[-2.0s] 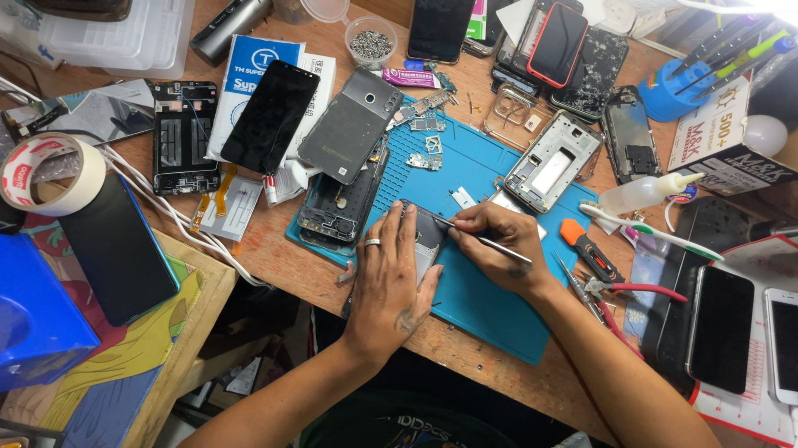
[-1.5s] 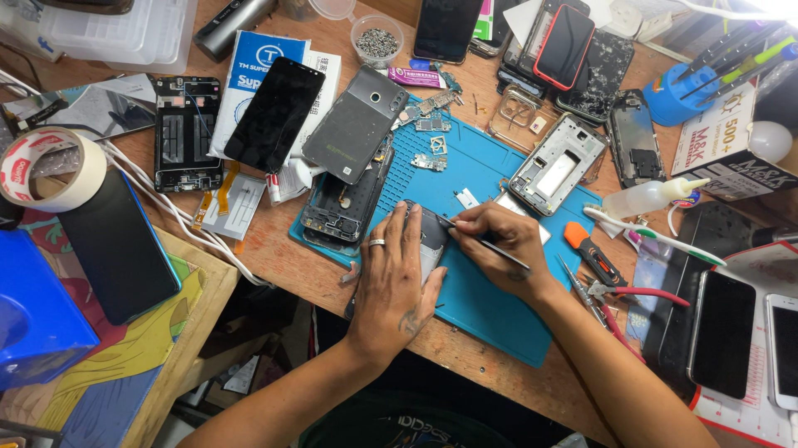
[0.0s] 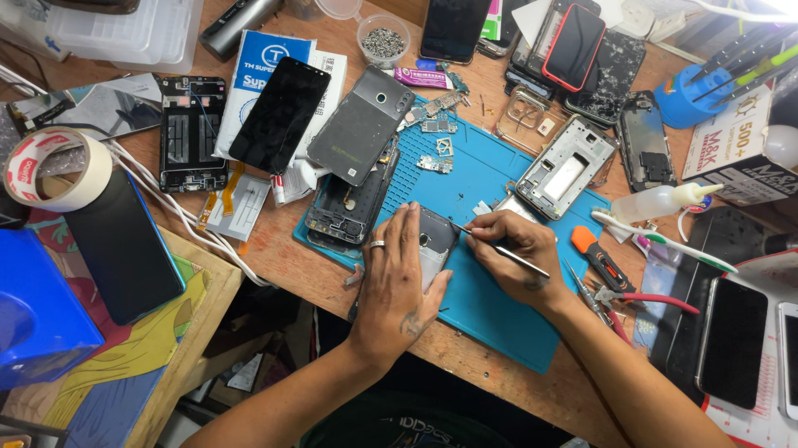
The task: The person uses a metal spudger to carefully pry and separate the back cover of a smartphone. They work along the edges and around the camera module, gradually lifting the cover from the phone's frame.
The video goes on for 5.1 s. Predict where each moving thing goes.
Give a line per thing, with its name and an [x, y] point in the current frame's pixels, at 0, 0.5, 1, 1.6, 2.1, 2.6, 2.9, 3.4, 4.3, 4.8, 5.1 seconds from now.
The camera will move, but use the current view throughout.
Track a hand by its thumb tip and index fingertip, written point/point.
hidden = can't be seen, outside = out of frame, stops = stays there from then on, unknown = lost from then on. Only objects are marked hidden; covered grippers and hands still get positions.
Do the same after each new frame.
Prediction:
thin metal tweezers (prying tool): [501, 250] [482, 268] [479, 271] [472, 268] [468, 271] [505, 254] [501, 254] [489, 259] [466, 259] [476, 269] [465, 264]
left hand: [448, 275]/[408, 206] [448, 274]/[408, 206] [447, 273]/[411, 206] [447, 274]/[410, 207] [447, 277]/[412, 208] [446, 244]/[432, 207] [442, 212]/[436, 212] [428, 195]/[423, 202] [449, 273]/[412, 198] stops
right hand: [471, 238]/[484, 243] [462, 248]/[468, 247] [457, 252]/[464, 250] [451, 245]/[455, 243] [445, 247]/[451, 244] [472, 236]/[478, 234] [470, 235]/[478, 235] [460, 242]/[473, 245] [443, 242]/[447, 238] [454, 249]/[458, 245] [440, 244]/[446, 241]

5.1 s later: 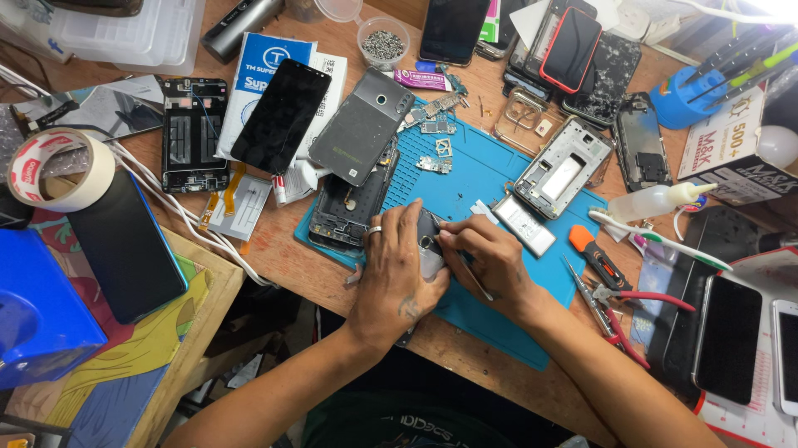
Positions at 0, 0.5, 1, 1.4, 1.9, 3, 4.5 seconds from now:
thin metal tweezers (prying tool): [465, 263] [482, 236] [518, 271] [510, 277] [515, 273] [517, 271] [518, 263]
left hand: [446, 273]/[415, 202] [454, 276]/[423, 201] [455, 298]/[452, 215] stops
right hand: [440, 242]/[446, 240] [450, 226]/[457, 224] [484, 258]/[492, 256] [481, 256]/[498, 263] [484, 257]/[496, 262] [484, 257]/[492, 260] [485, 252]/[488, 250]

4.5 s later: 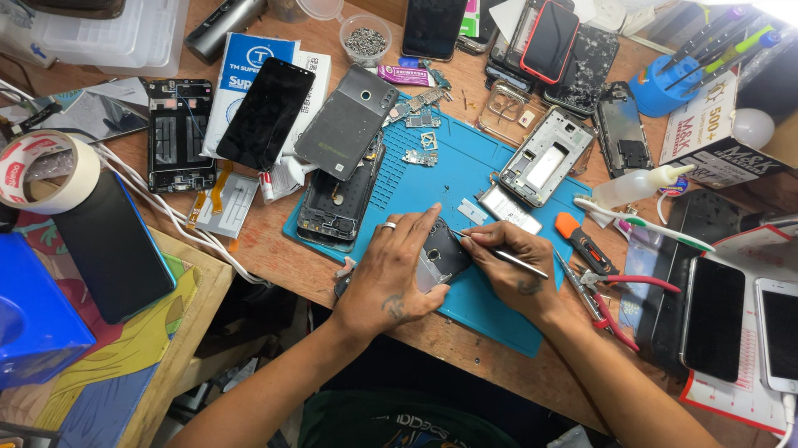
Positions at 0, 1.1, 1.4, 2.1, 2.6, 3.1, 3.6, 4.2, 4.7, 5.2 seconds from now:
thin metal tweezers (prying tool): [501, 255] [499, 254] [497, 253] [495, 254] [480, 278] [470, 283] [476, 279] [475, 268] stops
right hand: [468, 245]/[471, 243] [466, 246]/[469, 244] [465, 243]/[469, 242] [462, 242]/[468, 242] [454, 254]/[465, 255] [450, 254]/[456, 253] [453, 258]/[461, 256] [449, 246]/[458, 244] stops

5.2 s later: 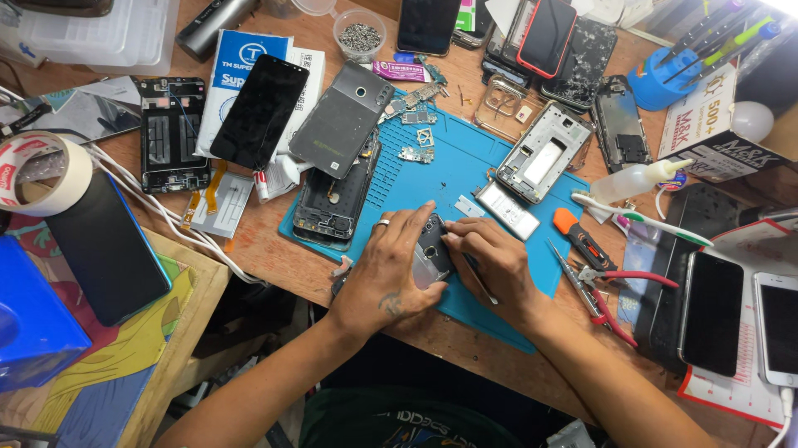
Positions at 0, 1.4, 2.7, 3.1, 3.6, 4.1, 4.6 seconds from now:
dark gray smartphone with exposed back: [399, 268] [407, 268] [430, 270] stops
thin metal tweezers (prying tool): [471, 265] [500, 253] [532, 320] [540, 315] [515, 329] [517, 319] [540, 314]
left hand: [441, 292]/[426, 204] [442, 300]/[438, 213] [471, 299]/[463, 268] stops
right hand: [449, 246]/[455, 242] [464, 243]/[469, 239] [504, 284]/[522, 292] [511, 286]/[530, 292] [494, 293]/[511, 289] [497, 282]/[509, 282] [509, 280]/[528, 290]

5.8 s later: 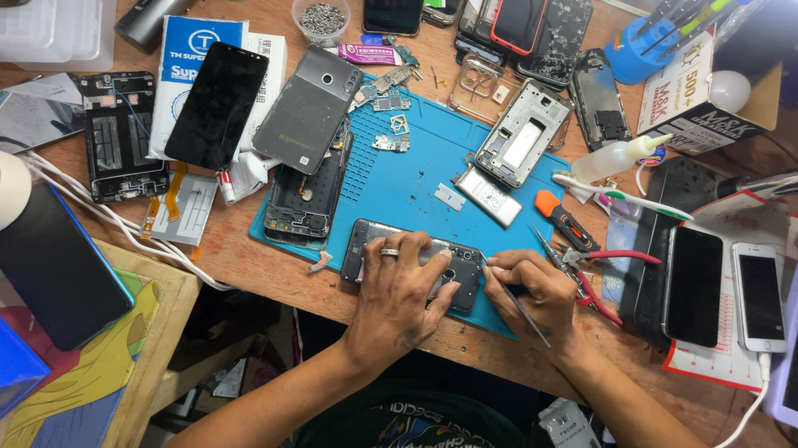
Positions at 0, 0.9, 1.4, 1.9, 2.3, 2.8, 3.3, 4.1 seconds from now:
thin metal tweezers (prying tool): [516, 302] [525, 294] [517, 294] [521, 291] [522, 294] [529, 292] [520, 288] [515, 291]

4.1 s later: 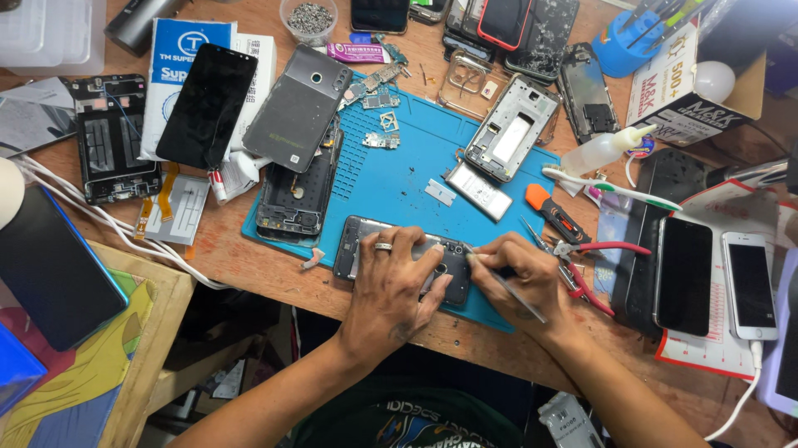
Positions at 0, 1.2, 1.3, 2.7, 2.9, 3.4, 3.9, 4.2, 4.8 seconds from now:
dark gray smartphone with exposed back: [404, 261] [404, 263] [403, 263] [397, 228] [402, 240] [401, 241] [409, 227] stops
thin metal tweezers (prying tool): [506, 285] [512, 283] [506, 286] [536, 305] [533, 296] [520, 278] [521, 285] stops
left hand: [449, 283]/[438, 259] [448, 284]/[438, 258] [447, 283]/[437, 257] [466, 276]/[431, 213] [444, 302]/[437, 235] [456, 293]/[421, 223] [449, 286]/[431, 228] stops
right hand: [472, 260]/[494, 269] [472, 261]/[491, 268] [473, 258]/[493, 267] [494, 290]/[495, 280] [499, 293]/[507, 272] [496, 271]/[506, 269] [491, 277]/[506, 277] stops

